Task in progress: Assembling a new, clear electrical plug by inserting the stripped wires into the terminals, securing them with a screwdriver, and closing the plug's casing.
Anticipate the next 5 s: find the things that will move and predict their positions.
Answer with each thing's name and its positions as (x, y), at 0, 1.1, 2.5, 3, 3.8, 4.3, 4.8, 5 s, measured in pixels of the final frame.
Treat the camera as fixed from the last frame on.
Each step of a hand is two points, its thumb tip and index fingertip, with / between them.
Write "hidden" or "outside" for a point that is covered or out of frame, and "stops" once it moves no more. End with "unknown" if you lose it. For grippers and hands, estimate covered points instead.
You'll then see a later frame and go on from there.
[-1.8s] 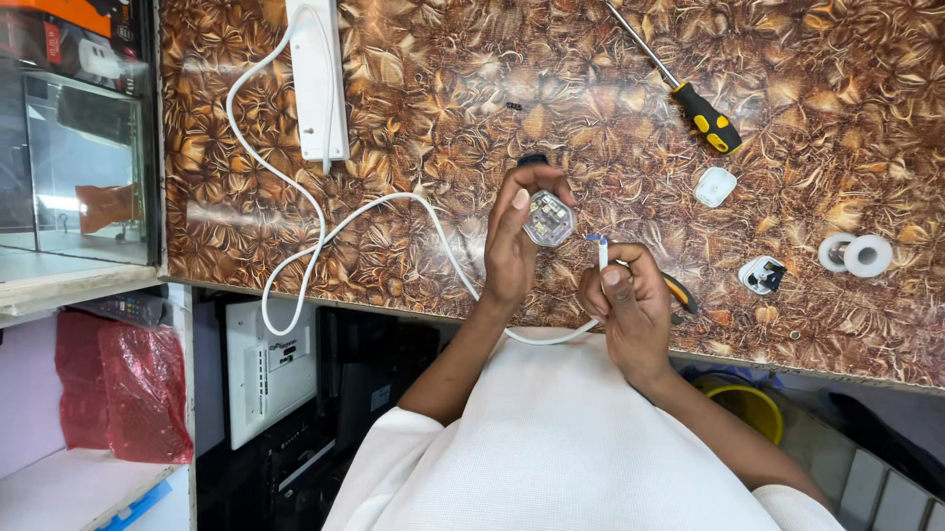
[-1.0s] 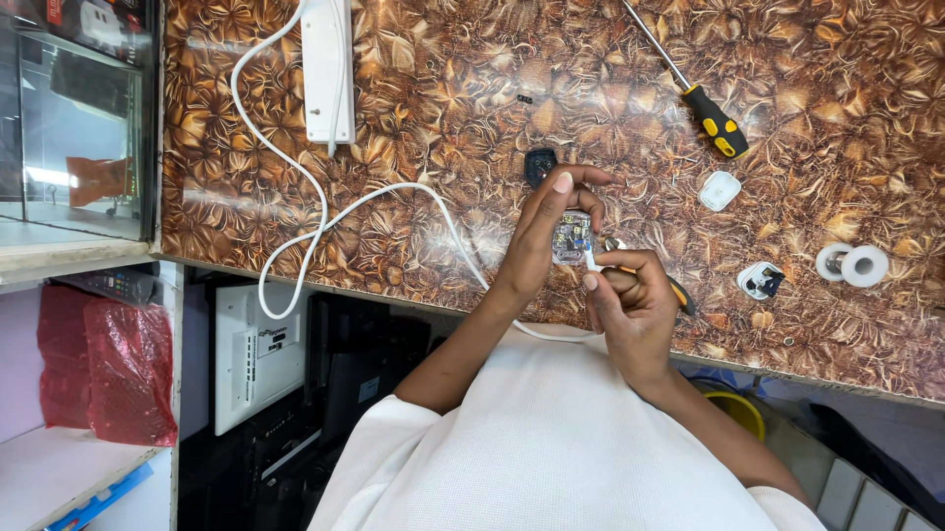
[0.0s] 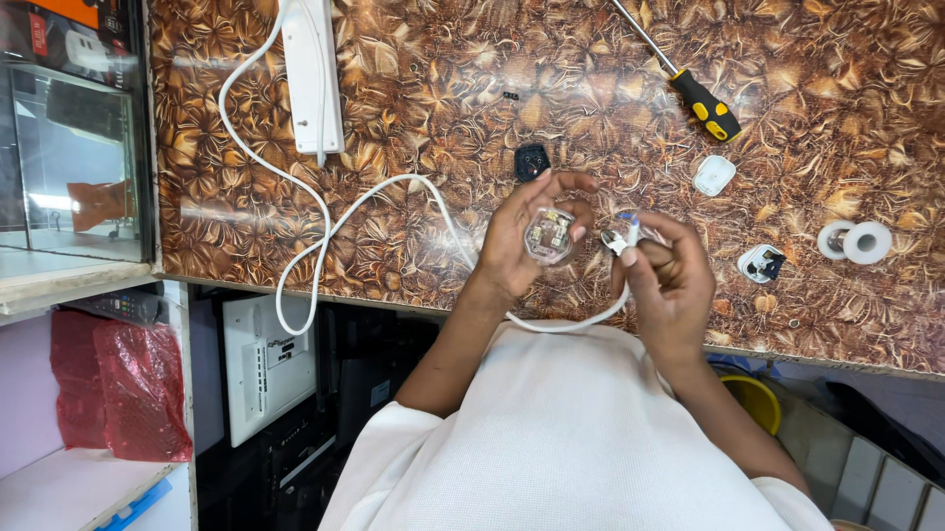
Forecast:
clear electrical plug: (549, 236) (510, 219) (482, 219) (488, 220) (483, 211) (507, 196) (494, 211) (505, 213)
black and yellow screwdriver: (681, 80) (748, 123) (668, 256) (678, 241) (659, 250) (741, 228) (821, 117) (790, 119)
left hand: (542, 179)/(594, 180) (504, 181)/(512, 199) (468, 182)/(483, 193) (475, 182)/(493, 194) (476, 171)/(487, 185) (481, 155)/(512, 172) (465, 174)/(494, 186) (473, 176)/(506, 183)
right hand: (628, 252)/(634, 217) (840, 168)/(876, 139) (811, 274)/(805, 250) (816, 292)/(819, 233) (775, 279)/(775, 260) (868, 275)/(872, 264) (847, 166)/(859, 161) (791, 176)/(815, 153)

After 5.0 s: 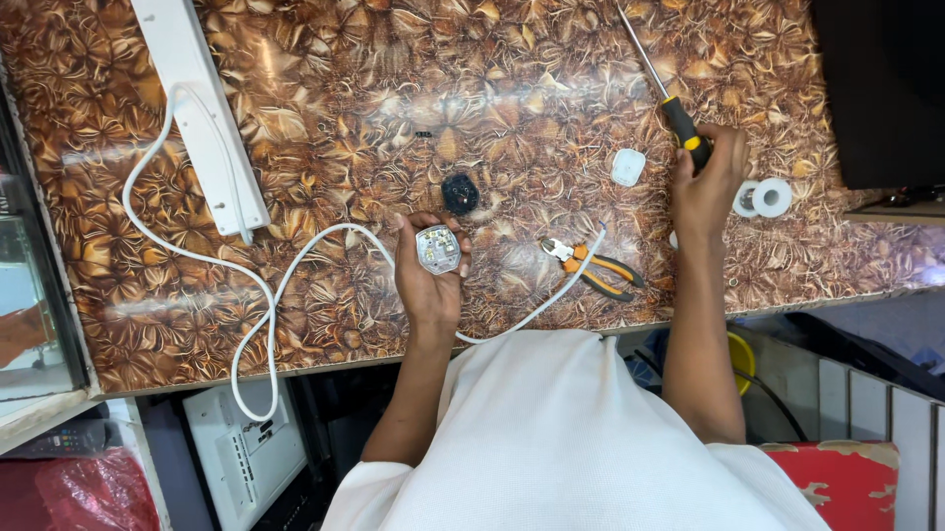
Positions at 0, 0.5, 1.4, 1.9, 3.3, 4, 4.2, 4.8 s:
clear electrical plug: (437, 249) (474, 241) (496, 283) (480, 288) (463, 256) (472, 256) stops
white power cable: (313, 240) (313, 242) (266, 287) (274, 286) (277, 265) (287, 280) stops
left hand: (397, 222)/(431, 220) (444, 213)/(474, 212) (536, 266)/(543, 247) (519, 265)/(521, 254) (416, 222)/(466, 205) (430, 225)/(484, 210) (437, 224)/(488, 210) (440, 225)/(490, 210)
right hand: (688, 153)/(701, 130) (592, 238)/(597, 245) (558, 265)/(550, 270) (547, 284)/(546, 267) (529, 300)/(525, 255) (523, 304)/(501, 266) stops

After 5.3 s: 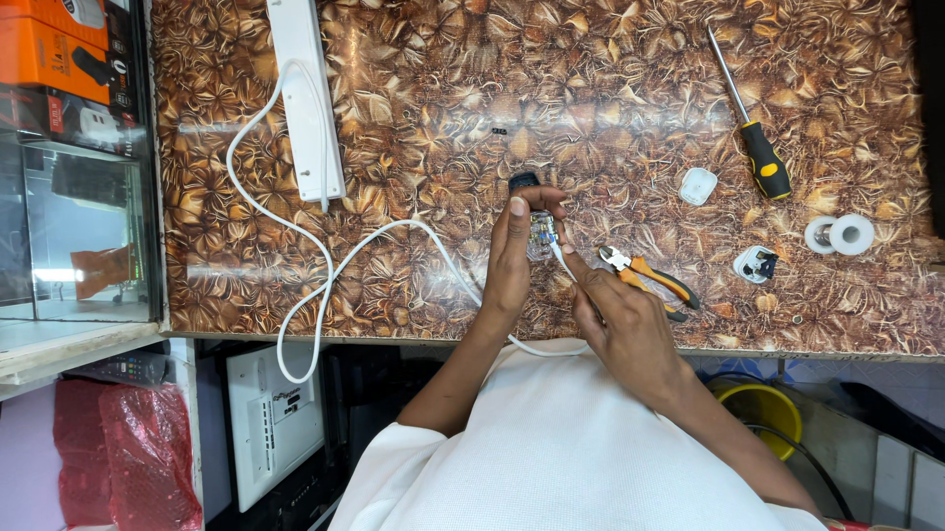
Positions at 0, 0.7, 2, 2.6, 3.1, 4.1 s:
clear electrical plug: (542, 236) (544, 242) (558, 261) (550, 252) (565, 254) (575, 260)
white power cable: (366, 237) (364, 235) (382, 225) (456, 223) (398, 230) (386, 226)
left hand: (509, 202)/(558, 194) (516, 205)/(569, 202) (531, 192)/(601, 215) (529, 203)/(576, 215) (524, 199)/(591, 203) (545, 217)/(604, 216)
right hand: (582, 290)/(560, 253) (564, 281)/(557, 255) (579, 278)/(579, 253) (914, 170)/outside (611, 290)/(606, 266) (590, 274)/(586, 249)

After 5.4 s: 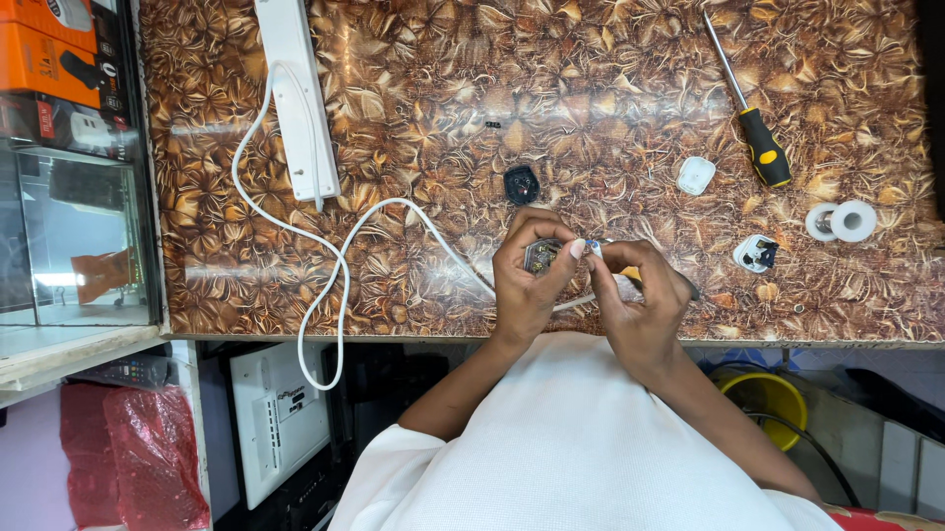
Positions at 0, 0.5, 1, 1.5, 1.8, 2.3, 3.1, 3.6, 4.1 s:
white power cable: (371, 211) (378, 230) (378, 229) (385, 224) (376, 237) stops
left hand: (576, 245)/(574, 238) (570, 242)/(566, 236) (560, 241)/(558, 233) (561, 252)/(562, 241) (496, 217)/(559, 215) (507, 212)/(574, 220) (521, 216)/(575, 218) (537, 222)/(576, 217) (542, 223)/(570, 214)
right hand: (596, 257)/(603, 249) (606, 245)/(594, 238) (596, 245)/(583, 242) (598, 253)/(588, 248) (563, 279)/(563, 266) (567, 278)/(565, 267) (573, 274)/(571, 262) stops

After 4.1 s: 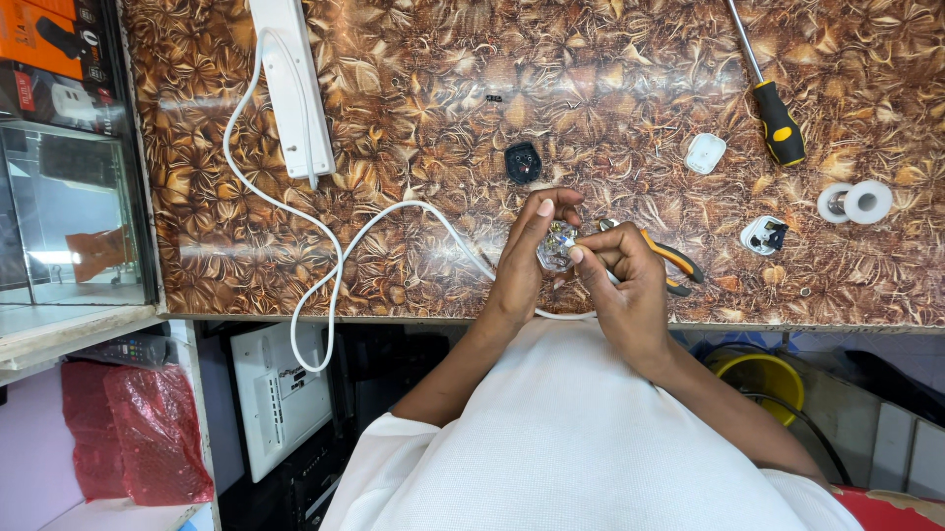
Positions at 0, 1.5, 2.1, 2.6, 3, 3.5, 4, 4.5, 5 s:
left hand: (544, 203)/(575, 194) (541, 199)/(577, 192) (539, 201)/(581, 194) (570, 226)/(581, 236) (574, 228)/(586, 235) (536, 200)/(584, 209) stops
right hand: (578, 251)/(577, 243) (573, 252)/(570, 237) (577, 251)/(572, 237) (599, 242)/(592, 228) (599, 238)/(592, 223) (567, 262)/(561, 248) (563, 261)/(558, 248) stops

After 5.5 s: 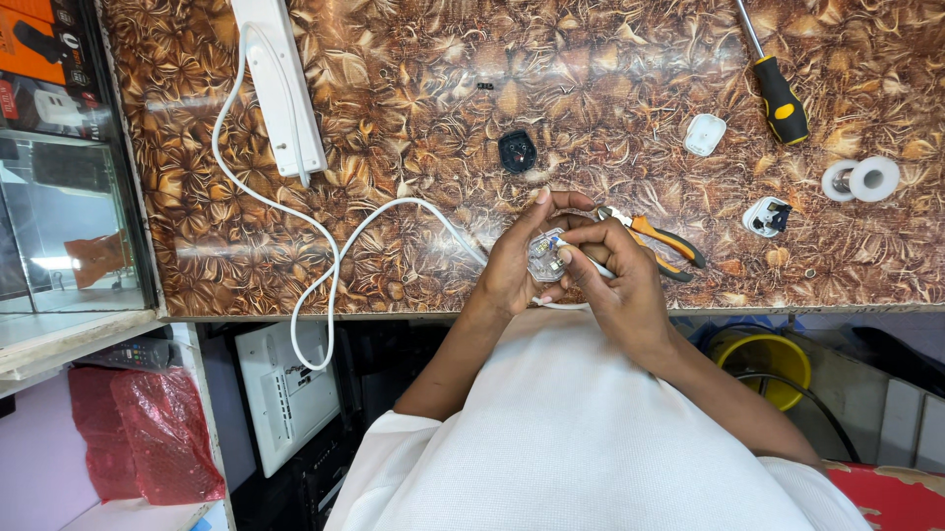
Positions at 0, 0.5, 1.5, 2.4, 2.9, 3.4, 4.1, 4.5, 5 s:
left hand: (544, 193)/(587, 204) (545, 193)/(589, 202) (526, 199)/(571, 191) (540, 218)/(580, 187) (535, 228)/(577, 193) (535, 232)/(575, 200) (520, 217)/(559, 190) (521, 229)/(564, 189) (524, 225)/(565, 183)
right hand: (554, 253)/(550, 237) (557, 256)/(554, 242) (563, 255)/(548, 232) (565, 252)/(565, 246) (567, 258)/(569, 250) (566, 255)/(572, 251) (565, 265)/(555, 259) (566, 265)/(559, 252) (572, 260)/(566, 246)

